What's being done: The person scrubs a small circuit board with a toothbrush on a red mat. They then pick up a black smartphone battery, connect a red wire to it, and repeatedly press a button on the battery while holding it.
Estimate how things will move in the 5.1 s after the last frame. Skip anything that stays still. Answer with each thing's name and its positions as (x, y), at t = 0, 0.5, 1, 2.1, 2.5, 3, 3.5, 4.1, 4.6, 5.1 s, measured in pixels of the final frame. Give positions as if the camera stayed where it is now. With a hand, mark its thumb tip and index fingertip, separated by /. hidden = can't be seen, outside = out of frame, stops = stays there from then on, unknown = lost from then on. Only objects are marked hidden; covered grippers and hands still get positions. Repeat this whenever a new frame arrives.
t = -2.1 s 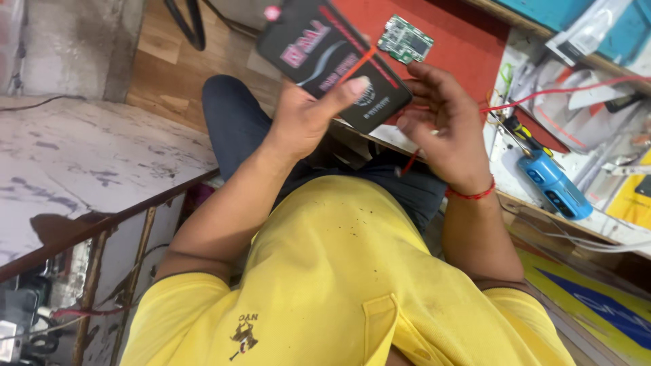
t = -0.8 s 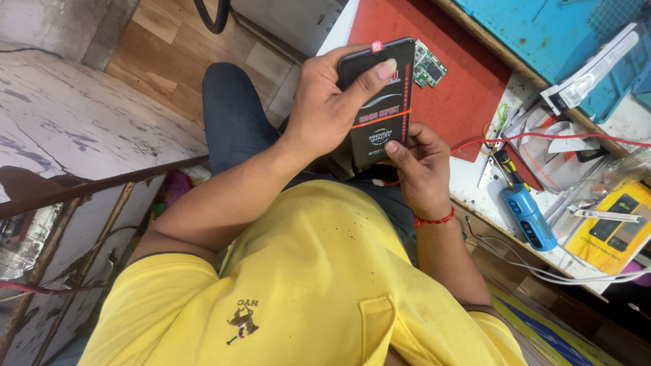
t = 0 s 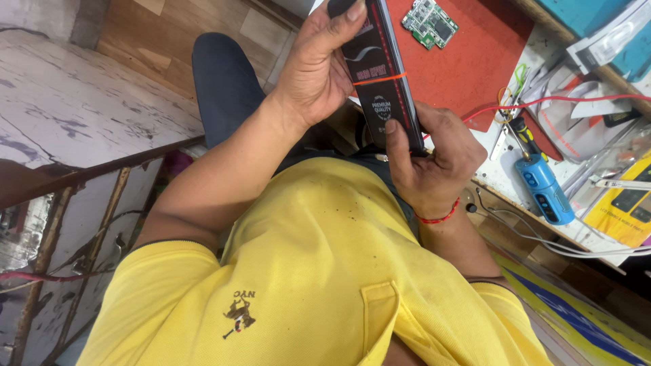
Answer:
black smartphone with printed screen film and orange rubber band: (375, 69) (376, 26) (377, 48) (385, 60) (384, 60) (386, 63) (374, 26) (370, 21) (366, 34) (380, 78)
left hand: (352, 7)/(367, 3) (383, 27)/(386, 22) (378, 38)/(397, 38) (381, 50)/(398, 49) (382, 50)/(400, 49) (383, 52)/(401, 47) (368, 19)/(382, 9) (359, 16)/(373, 10) (381, 41)/(379, 17) (378, 53)/(380, 24)
right hand: (395, 117)/(408, 107) (424, 124)/(436, 72) (400, 109)/(419, 92) (404, 123)/(421, 101) (401, 121)/(420, 106) (392, 131)/(408, 111) (414, 99)/(457, 64) (408, 96)/(432, 71) (425, 89)/(415, 65) (396, 114)/(391, 97)

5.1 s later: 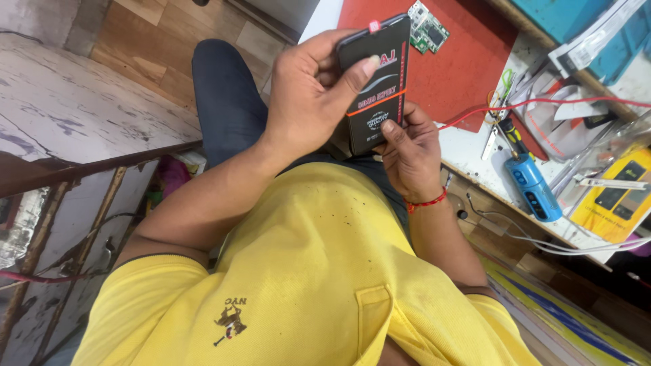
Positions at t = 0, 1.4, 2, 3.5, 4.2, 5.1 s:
black smartphone with printed screen film and orange rubber band: (373, 87) (394, 93) (349, 37) outside outside outside
left hand: (371, 64)/(373, 37) (387, 99)/(384, 71) outside outside outside outside
right hand: (389, 122)/(385, 106) (390, 101)/(394, 78) (377, 86)/(379, 62) (366, 13)/outside outside (249, 43)/outside

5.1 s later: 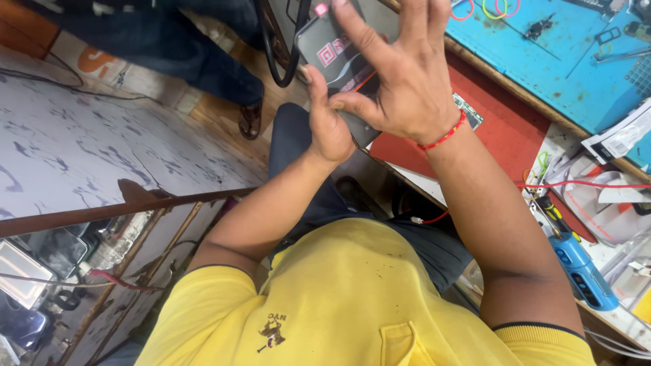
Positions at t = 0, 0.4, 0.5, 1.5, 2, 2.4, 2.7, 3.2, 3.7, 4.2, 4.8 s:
black smartphone with printed screen film and orange rubber band: (346, 69) (334, 65) (352, 51) (432, 64) (485, 72) (493, 53) (466, 51) (393, 4) outside outside (466, 50)
left hand: (299, 69)/(352, 33) (282, 52)/(364, 32) (298, 54)/(372, 29) (386, 13)/(469, 35) (465, 4)/(544, 53) outside/(552, 40) outside/(516, 20) (339, 18)/outside outside outside outside/(516, 33)
right hand: (333, 109)/(353, 18) (340, 152)/(350, 88) (352, 148)/(353, 81) (424, 197)/(440, 179) (429, 201)/(448, 190) (457, 147)/(519, 101) (457, 80)/outside (436, 104)/(507, 33) (398, 197)/(417, 169) (383, 187)/(398, 159) (392, 197)/(408, 168)

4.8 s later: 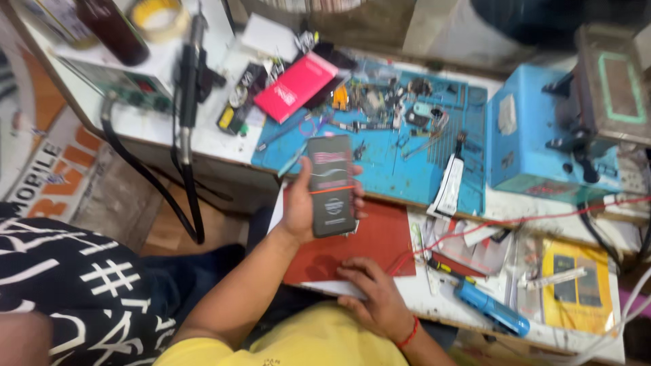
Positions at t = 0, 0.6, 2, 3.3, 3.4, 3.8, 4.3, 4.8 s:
black smartphone with printed screen film and orange rubber band: (332, 185) (353, 201) (365, 218) (337, 205) (334, 204) (335, 205) (339, 209) (348, 218)
left hand: (297, 154)/(355, 166) (328, 185)/(380, 199) (337, 196)/(384, 212) (309, 192)/(355, 197) (305, 190)/(350, 197) (305, 190)/(349, 199) (310, 193)/(353, 204) (317, 196)/(371, 206)
right hand: (342, 302)/(343, 272) (372, 278)/(379, 262) (369, 272)/(388, 237) (356, 281)/(378, 246) (352, 281)/(373, 244) (338, 285)/(351, 247) (365, 274)/(381, 242) (387, 231)/(379, 213)

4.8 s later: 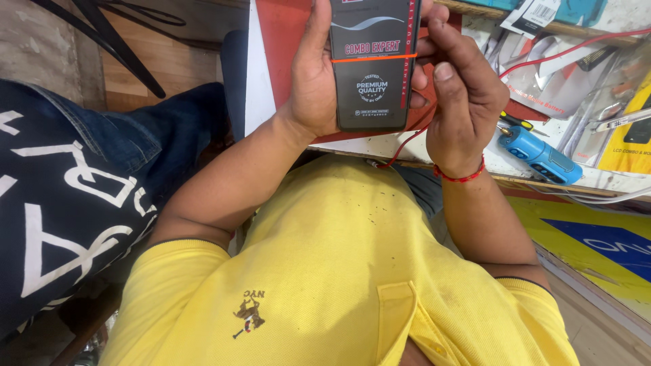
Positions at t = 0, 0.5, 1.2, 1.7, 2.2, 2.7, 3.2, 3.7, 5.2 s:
black smartphone with printed screen film and orange rubber band: (374, 43) (380, 47) (384, 56) (392, 72) (382, 70) (359, 47) (364, 40) (390, 68) (395, 80)
left hand: outside/(421, 15) outside/(424, 18) outside/(428, 31) (349, 25)/(423, 64) (333, 22)/(416, 65) (303, 10)/(394, 23) (312, 5)/(393, 32) (342, 35)/(408, 38) (386, 85)/(379, 39)
right hand: (445, 69)/(436, 30) (441, 72)/(440, 32) (438, 78)/(430, 55) (440, 65)/(461, 30) (447, 77)/(452, 50) (440, 92)/(448, 63) (361, 150)/(379, 105) (344, 127)/(394, 16) (400, 102)/(412, 38)

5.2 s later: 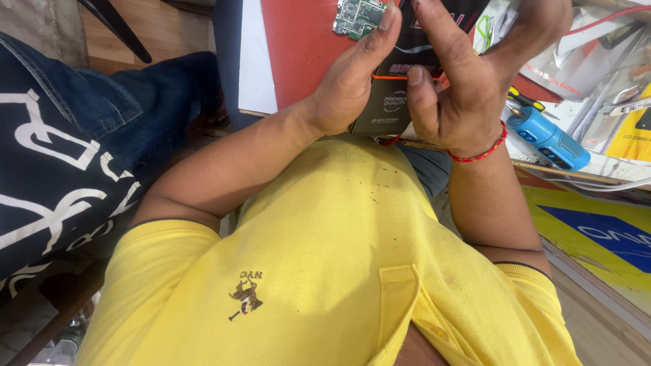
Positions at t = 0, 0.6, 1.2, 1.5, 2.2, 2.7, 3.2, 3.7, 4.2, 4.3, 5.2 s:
black smartphone with printed screen film and orange rubber band: (409, 59) (407, 62) (386, 21) (372, 15) (379, 17) (386, 19) (391, 18) (389, 19) (396, 11) (394, 15) (427, 52)
left hand: (398, 64)/(396, 11) (392, 64)/(398, 20) outside/(423, 14) outside/(406, 11) outside/(412, 19) outside/(421, 20) outside/(422, 19) outside/(426, 19) outside outside (383, 15)/(447, 49)
right hand: (414, 82)/(434, 11) (420, 82)/(440, 8) (436, 92)/(470, 36) (409, 87)/(446, 20) (401, 83)/(442, 17) (397, 92)/(445, 16) (377, 100)/(448, 18) (413, 91)/(455, 20) (392, 101)/(455, 38) (399, 102)/(457, 40) (395, 125)/(499, 9)

